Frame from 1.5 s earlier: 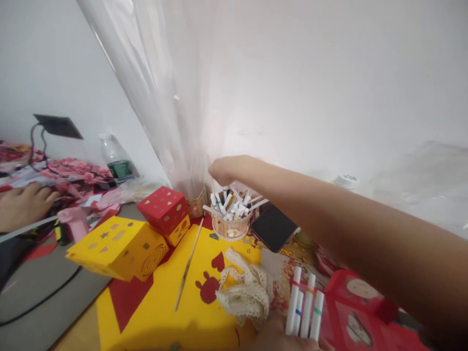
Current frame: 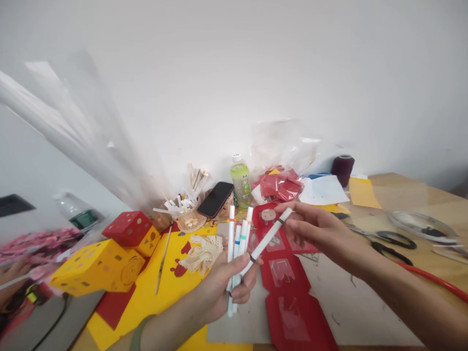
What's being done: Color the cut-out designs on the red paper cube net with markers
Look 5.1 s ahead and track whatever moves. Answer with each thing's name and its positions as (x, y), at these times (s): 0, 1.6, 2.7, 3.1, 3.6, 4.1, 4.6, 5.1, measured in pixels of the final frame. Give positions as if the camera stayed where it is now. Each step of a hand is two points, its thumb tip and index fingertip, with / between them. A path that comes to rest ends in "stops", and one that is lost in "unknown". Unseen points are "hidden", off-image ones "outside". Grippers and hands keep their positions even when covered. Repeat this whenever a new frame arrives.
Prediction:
white marker with black band: (266, 240) (285, 254) (384, 297) (346, 236) (299, 248) (303, 258) stops
bunch of white colored markers: (238, 249) (261, 231) (247, 235) (275, 291) (283, 325) (287, 335) stops
left hand: (250, 253)/(258, 264) (272, 246)/(270, 249) (254, 250)/(252, 255) (258, 274)/(264, 274) (260, 288)/(263, 288) (263, 296)/(264, 296) stops
right hand: (284, 217)/(274, 215) (290, 267)/(309, 289) (359, 287)/(336, 251) (331, 243)/(325, 244) (275, 248)/(283, 257) (278, 255)/(292, 263) (277, 255)/(292, 264) (279, 251)/(293, 261)

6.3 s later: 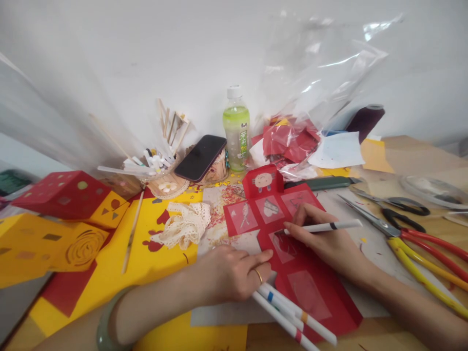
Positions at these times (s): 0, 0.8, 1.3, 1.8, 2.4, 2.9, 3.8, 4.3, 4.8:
white marker with black band: (322, 227) (321, 232) (322, 231) (321, 232) (326, 228) (334, 233) stops
left hand: (264, 273)/(264, 269) (265, 272)/(264, 268) (267, 272)/(265, 268) (266, 273)/(265, 269) (268, 273)/(265, 269) (272, 274)/(268, 269) (274, 276)/(269, 269) (271, 274)/(266, 268) (268, 276)/(266, 268)
right hand: (285, 221)/(304, 233) (286, 230)/(306, 240) (286, 229)/(305, 239) (289, 232)/(306, 240) (291, 228)/(311, 235) (296, 226)/(313, 233) stops

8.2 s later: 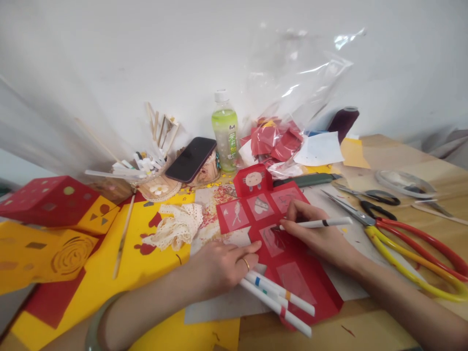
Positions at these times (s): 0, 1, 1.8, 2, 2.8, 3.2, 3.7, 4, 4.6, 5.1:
white marker with black band: (314, 224) (319, 221) (319, 221) (319, 221) (321, 221) (320, 219) (330, 226) (327, 236) (324, 238) (324, 239)
right hand: (283, 221)/(296, 227) (288, 218)/(303, 225) (289, 218)/(303, 226) (288, 219)/(305, 226) (289, 220)/(305, 226) (288, 220)/(306, 225) (290, 220)/(306, 230) (292, 227)/(305, 236) stops

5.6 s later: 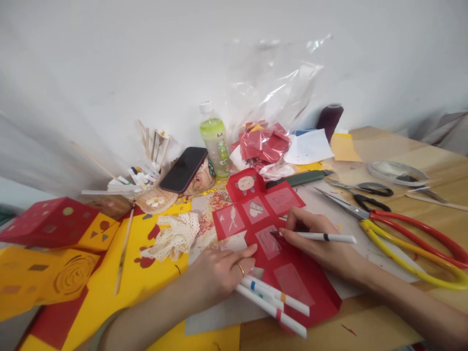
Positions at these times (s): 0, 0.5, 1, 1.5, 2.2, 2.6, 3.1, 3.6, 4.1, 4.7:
white marker with black band: (314, 236) (316, 236) (319, 237) (320, 237) (323, 237) (323, 237) (323, 237) (322, 238) (321, 240) (325, 236)
right hand: (282, 229)/(296, 238) (284, 230)/(298, 237) (287, 233)/(301, 239) (287, 235)/(300, 241) (289, 236)/(306, 242) (289, 236)/(306, 242) (291, 239)/(305, 242) (289, 240)/(305, 244) (288, 240)/(303, 243) (290, 236)/(307, 241)

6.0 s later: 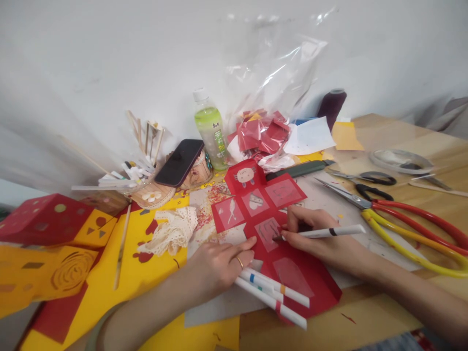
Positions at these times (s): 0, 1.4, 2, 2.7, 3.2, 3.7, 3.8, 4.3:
white marker with black band: (320, 233) (329, 225) (327, 229) (329, 229) (330, 227) (325, 229) (318, 226) (277, 188)
right hand: (283, 232)/(299, 237) (292, 224)/(310, 231) (290, 228)/(306, 233) (294, 229)/(309, 233) (293, 226)/(312, 232) (296, 220)/(296, 221) (286, 226)/(284, 222) (267, 184)/(268, 177)

